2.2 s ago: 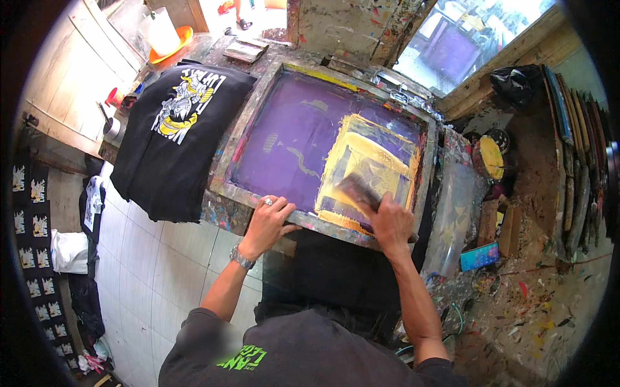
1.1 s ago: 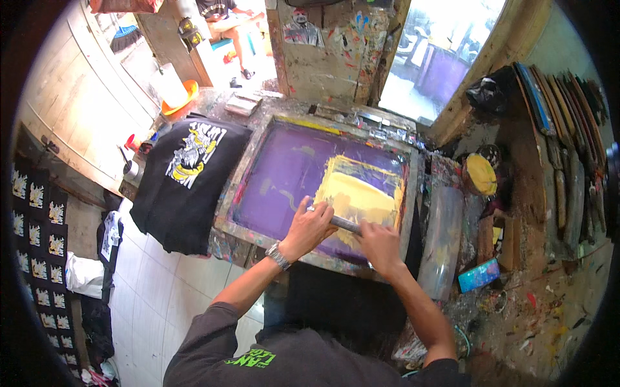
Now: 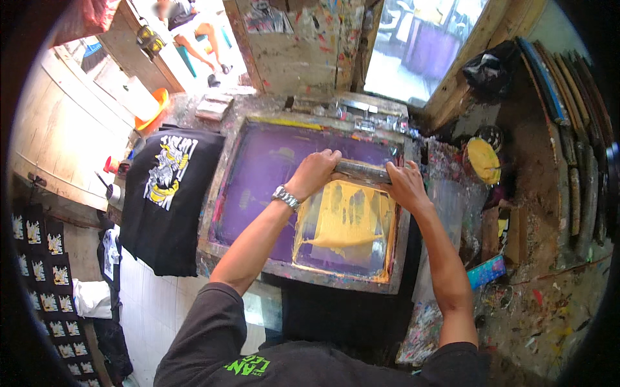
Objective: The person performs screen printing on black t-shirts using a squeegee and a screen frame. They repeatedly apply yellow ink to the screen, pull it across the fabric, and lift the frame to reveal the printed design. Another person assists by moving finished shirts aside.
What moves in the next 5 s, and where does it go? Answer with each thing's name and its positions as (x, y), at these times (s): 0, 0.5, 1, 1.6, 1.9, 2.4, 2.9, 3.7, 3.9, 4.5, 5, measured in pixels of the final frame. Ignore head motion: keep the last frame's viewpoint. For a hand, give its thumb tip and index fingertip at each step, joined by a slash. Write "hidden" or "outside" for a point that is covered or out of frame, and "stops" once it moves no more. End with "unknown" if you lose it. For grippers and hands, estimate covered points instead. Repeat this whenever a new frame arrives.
wooden squeegee: (362, 171) (346, 259) (338, 262) (384, 42) (369, 24) (379, 12) (389, 15) (374, 7) (373, 8) (371, 4) (372, 1)
purple printing screen frame: (310, 198) (310, 198) (310, 195) (319, 92) (315, 81) (315, 76) (312, 74) (325, 71) stops
black printed t-shirt: (347, 312) (347, 312) (347, 312) (347, 312) (347, 252) (309, 241) (175, 203) (167, 208) stops
black printed t-shirt: hidden hidden hidden hidden hidden (388, 234) (388, 234) (353, 269) (352, 264) stops
clear plastic sheet: (444, 227) (444, 227) (444, 227) (444, 227) (444, 227) (444, 227) (444, 227) (380, 231) (362, 232) stops
left hand: (340, 174)/(335, 160) (322, 261)/(315, 246) (278, 269)/(264, 252) (299, 156)/(300, 143) (301, 167)/(302, 161) (211, 137)/(209, 135) (116, 239)/(109, 240) (331, 266)/(330, 240) (330, 268)/(328, 241) unknown
right hand: (380, 185)/(391, 172) (372, 266)/(379, 257) (330, 275)/(352, 264) (377, 53)/(437, 66) (382, 28)/(436, 49) (385, 12)/(435, 35) (408, 16)/(446, 21) (372, 7)/(424, 25) (372, 7)/(424, 24) (375, 6)/(427, 27) (375, 6)/(425, 30)

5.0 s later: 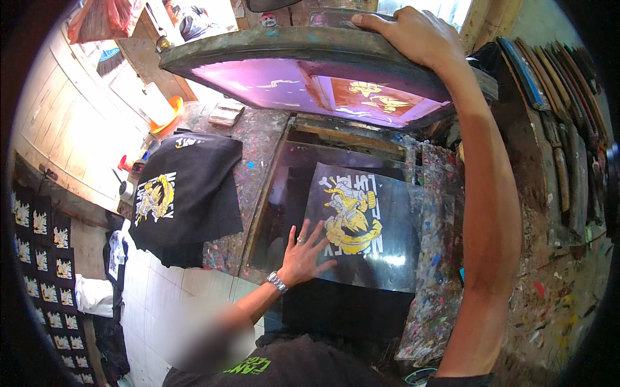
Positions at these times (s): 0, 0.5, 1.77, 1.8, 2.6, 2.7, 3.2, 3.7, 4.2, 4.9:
wooden squeegee: (354, 19) (355, 19) (341, 250) (340, 253) (338, 264) stops
purple printing screen frame: (322, 80) (323, 79) (317, 185) (315, 185) (314, 195) stops
black printed t-shirt: (349, 252) (348, 250) (343, 304) stops
clear plastic sheet: (360, 227) (356, 227) (438, 234) stops
ink spoon: hidden hidden hidden hidden (485, 173) (483, 170) (486, 158) (484, 181) (478, 185) (460, 167)
tub of yellow ink: (481, 163) (481, 163) (481, 163) (481, 163) (481, 163) (477, 156) (477, 158) (482, 165) (473, 165) (449, 147)
left hand: (334, 263)/(330, 237) (325, 257)/(322, 231) (257, 238)/(264, 222) (261, 249)/(267, 236) (271, 272)/(268, 261) (273, 271)/(270, 260) (275, 270)/(271, 258) (281, 268)/(279, 256) (277, 267)/(274, 255) (276, 268)/(272, 257)
right hand: (354, 24)/(400, 39) (356, 20)/(402, 33) (331, 252)/(357, 240) (330, 265)/(352, 254) (488, 178)/(492, 175) (486, 176)/(491, 173) (489, 159)/(489, 159) (484, 179)/(485, 185) (489, 170)/(484, 177) (467, 155)/(470, 162)

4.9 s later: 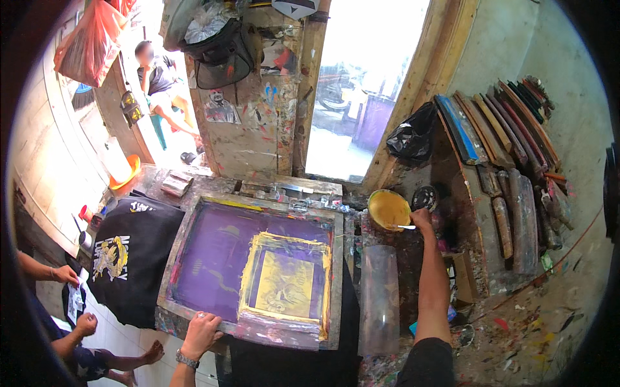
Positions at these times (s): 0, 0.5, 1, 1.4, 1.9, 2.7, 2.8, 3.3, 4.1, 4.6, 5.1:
wooden squeegee: (278, 333) (278, 333) (278, 333) (278, 333) (278, 333) (278, 333) (278, 333) (278, 333) (278, 333) (273, 332) (292, 244)
ink spoon: (402, 226) (398, 221) (404, 224) (415, 214) (409, 221) (396, 207) (396, 207) (318, 258) (393, 213) hidden hidden
right hand: (408, 214)/(412, 220) (404, 217)/(414, 218) (400, 219)/(398, 225) (420, 210)/(422, 203) (411, 224)/(415, 226) (405, 214)/(402, 220) (407, 215)/(404, 222) (330, 269)/(328, 274) (403, 221)/(407, 226) (279, 353)/(284, 335) (298, 241)/(302, 234)

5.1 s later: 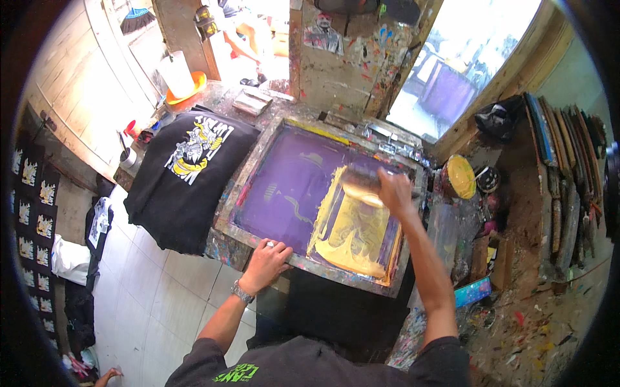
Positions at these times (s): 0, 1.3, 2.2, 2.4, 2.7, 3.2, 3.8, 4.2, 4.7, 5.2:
wooden squeegee: (370, 185) (349, 263) (414, 88) (405, 72) (419, 60) (427, 63) (412, 58) (417, 59) (413, 56) (410, 56)
purple printing screen frame: (322, 200) (322, 200) (346, 114) (338, 102) (349, 99) (352, 94) (345, 97) (356, 98) stops
black printed t-shirt: (344, 312) (344, 312) (344, 312) (344, 263) (354, 255) (234, 191) (194, 186) stops
black printed t-shirt: hidden hidden hidden hidden hidden (359, 271) (359, 271) (372, 272) (370, 263) (368, 263)
clear plastic sheet: (442, 242) (442, 242) (442, 242) (442, 242) (442, 242) (442, 242) (434, 252) (385, 242) (369, 239) (367, 241)
left hand: (288, 267)/(288, 253) (279, 270)/(282, 255) (328, 162)/(326, 149) (308, 178)/(307, 174) (329, 152)/(326, 149) (137, 170)/(136, 171) (412, 309)/(429, 297) (342, 268)/(341, 249) (336, 262)/(334, 236) (333, 264)/(332, 236)
right hand: (377, 183)/(382, 177) (347, 261)/(350, 257) (420, 102)/(457, 105) (414, 82)/(448, 91) (425, 70)/(452, 87) (433, 67)/(459, 73) (413, 69)/(443, 84) (422, 68)/(450, 83) (420, 64)/(446, 75) (418, 65)/(445, 81)

